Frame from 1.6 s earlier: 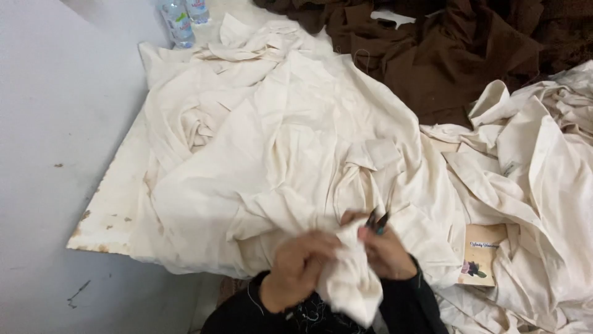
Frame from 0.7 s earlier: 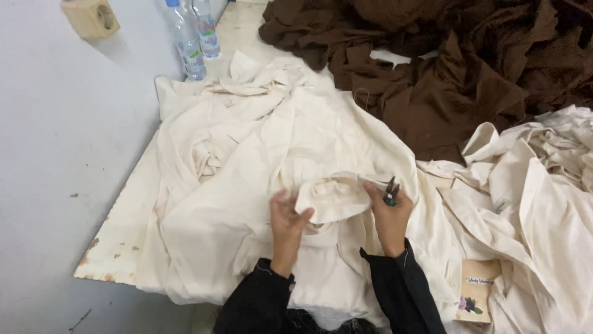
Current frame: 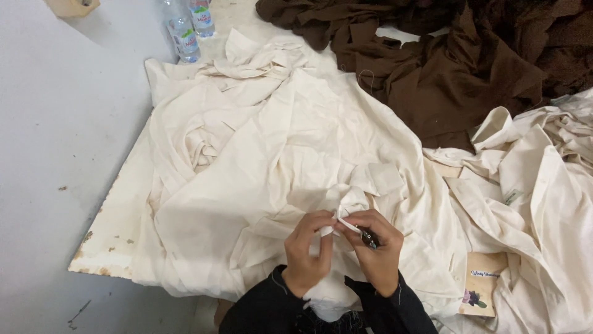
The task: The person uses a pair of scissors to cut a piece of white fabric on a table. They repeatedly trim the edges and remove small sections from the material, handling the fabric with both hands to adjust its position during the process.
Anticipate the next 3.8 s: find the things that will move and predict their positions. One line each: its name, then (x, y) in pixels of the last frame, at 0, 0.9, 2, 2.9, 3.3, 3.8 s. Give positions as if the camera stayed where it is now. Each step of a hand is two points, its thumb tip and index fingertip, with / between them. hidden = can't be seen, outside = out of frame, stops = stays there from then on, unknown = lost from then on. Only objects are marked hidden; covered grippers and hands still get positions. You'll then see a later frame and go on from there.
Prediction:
black and teal thread snips: (369, 238) (369, 236) (405, 224) (405, 233) (391, 248) (394, 237)
left hand: (327, 227)/(335, 223) (336, 231)/(336, 231) (328, 204)/(313, 224) (323, 221)/(336, 239) (323, 213)/(338, 227) (357, 261)/(361, 241)
right hand: (336, 227)/(342, 219) (342, 238)/(341, 231) (386, 215)/(372, 196) (375, 227)/(380, 240) (361, 245)/(368, 263) (373, 228)/(372, 245)

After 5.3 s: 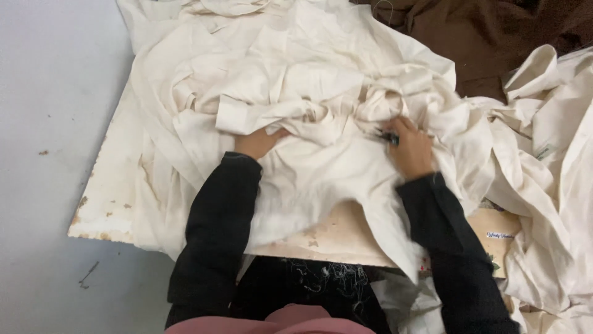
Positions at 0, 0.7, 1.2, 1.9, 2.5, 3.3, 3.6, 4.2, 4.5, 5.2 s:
black and teal thread snips: (388, 137) (393, 125) (467, 196) (467, 260) (384, 227) (392, 274) (431, 291) (441, 250) (465, 255) (398, 221)
cream-white shirt: (320, 130) (326, 121) (328, 129) (328, 131) (331, 132) (335, 133) (331, 128) (332, 132) (324, 132) (323, 134)
left hand: (288, 138)/(273, 125) (389, 230)/(351, 233) (340, 198)/(326, 167) (341, 219)/(287, 172) (343, 221)/(291, 174) (355, 225)/(351, 186) (352, 220)/(342, 191) (321, 180)/(322, 159) (350, 220)/(349, 217) (313, 229)/(321, 217)
right hand: (392, 145)/(388, 128) (393, 128)/(387, 115) (433, 181)/(430, 183) (439, 258)/(425, 264) (378, 229)/(382, 220) (389, 232)/(382, 231) (411, 279)/(402, 276) (418, 234)/(431, 259) (447, 222)/(450, 219) (372, 211)/(375, 196)

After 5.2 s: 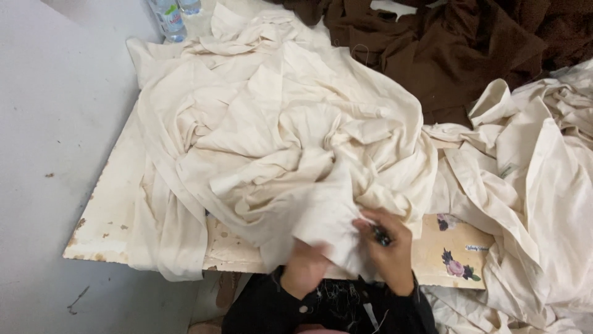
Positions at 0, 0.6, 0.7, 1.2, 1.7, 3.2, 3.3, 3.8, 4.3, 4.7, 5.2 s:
black and teal thread snips: (380, 235) (358, 258) (372, 261) (379, 270) (355, 239) (375, 263) (394, 290) (365, 252) (358, 309) (367, 254) (378, 247)
left hand: (303, 247)/(311, 235) (325, 258)/(332, 244) (317, 247)/(311, 217) (309, 253)/(307, 222) (309, 256)/(310, 226) (320, 256)/(325, 263) (317, 260)/(318, 244) (314, 258)/(307, 254) (313, 252)/(304, 241) (271, 280)/(245, 263) (328, 252)/(321, 226)
right hand: (356, 227)/(359, 212) (330, 241)/(338, 230) (345, 247)/(348, 256) (357, 266)/(353, 269) (339, 248)/(347, 231) (365, 248)/(348, 249) (381, 274)/(373, 275) (355, 258)/(365, 244) (343, 306)/(332, 307) (357, 251)/(345, 241) (359, 242)/(365, 196)

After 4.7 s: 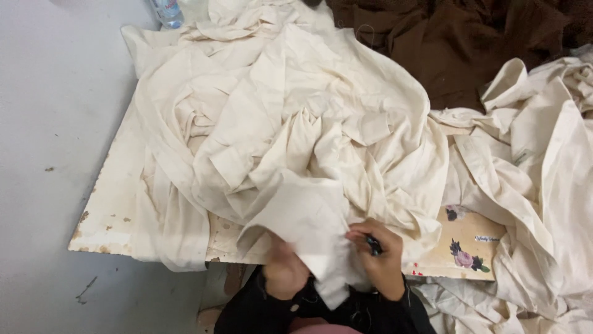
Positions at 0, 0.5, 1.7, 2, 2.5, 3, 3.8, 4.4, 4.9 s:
black and teal thread snips: (372, 244) (383, 238) (380, 259) (359, 244) (347, 248) (360, 247) (393, 249) (352, 325) (354, 313)
left hand: (273, 271)/(246, 254) (331, 242)/(324, 215) (308, 266)/(331, 237) (307, 266)/(339, 243) (312, 271)/(336, 240) (313, 276)/(325, 226) (327, 247)/(336, 249) (296, 221)/(316, 203) (324, 244)/(323, 242)
right hand: (362, 241)/(349, 231) (363, 233)/(371, 185) (362, 284)/(371, 243) (342, 253)/(353, 236) (333, 255)/(341, 240) (355, 249)/(336, 225) (370, 245)/(378, 216) (328, 297)/(324, 291) (325, 295)/(322, 282)

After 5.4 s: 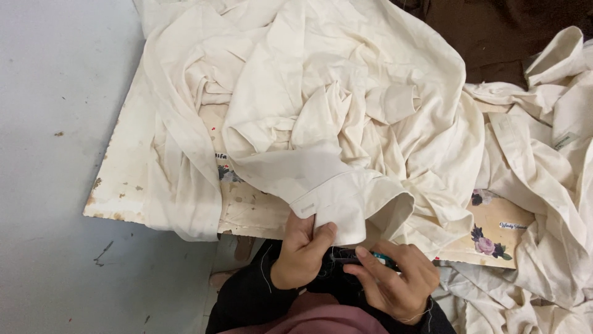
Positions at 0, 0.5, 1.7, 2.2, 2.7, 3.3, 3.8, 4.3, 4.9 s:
black and teal thread snips: (369, 259) (368, 249) (452, 197) (464, 152) (452, 113) (465, 110) (465, 101) (415, 115) (410, 111)
cream-white shirt: (343, 130) (347, 128) (354, 130) (351, 120) (352, 92) (350, 72) (364, 78) (350, 61) (352, 55)
left hand: (331, 222)/(329, 187) (337, 224)/(329, 185) (350, 200)/(353, 191) (378, 187)/(379, 182) (289, 34)/(255, 12) (378, 69)/(342, 100) (381, 100)/(370, 123) (362, 65)/(370, 98) (367, 66)/(370, 101)
right hand: (345, 265)/(361, 251) (349, 253)/(362, 245) (424, 184)/(419, 197) (422, 149)/(424, 147) (411, 115)/(414, 120) (421, 93)/(420, 85) (418, 91)/(412, 106) (409, 120)/(408, 109) (397, 104)/(402, 102)

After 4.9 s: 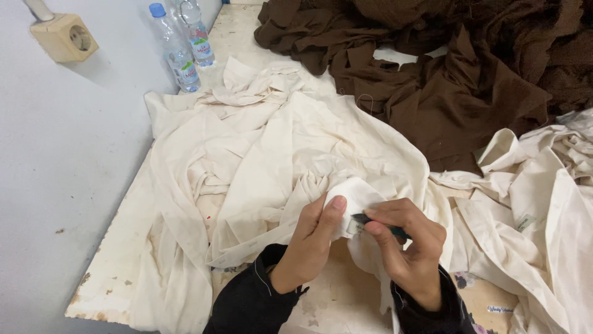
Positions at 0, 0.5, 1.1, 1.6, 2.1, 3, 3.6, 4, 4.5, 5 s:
black and teal thread snips: (380, 226) (422, 252) (422, 211) (426, 196) (390, 236) (400, 232) (406, 224) (399, 211) (411, 216) (397, 218)
left hand: (341, 196)/(347, 219) (332, 188)/(345, 199) (337, 188)/(334, 183) (355, 199)/(372, 199) (350, 191)/(349, 210) (341, 197)/(346, 207) (339, 196)/(343, 207) (353, 196)/(351, 196) (345, 205)/(356, 199) (363, 210)/(374, 203)
right hand: (369, 221)/(373, 218) (388, 239)/(382, 243) (373, 211)/(376, 205) (394, 187)/(397, 178) (371, 217)/(363, 220) (395, 236)/(387, 221) (391, 221)/(386, 220) (365, 204)/(370, 216) (380, 210)/(375, 217) (371, 210)/(368, 210)

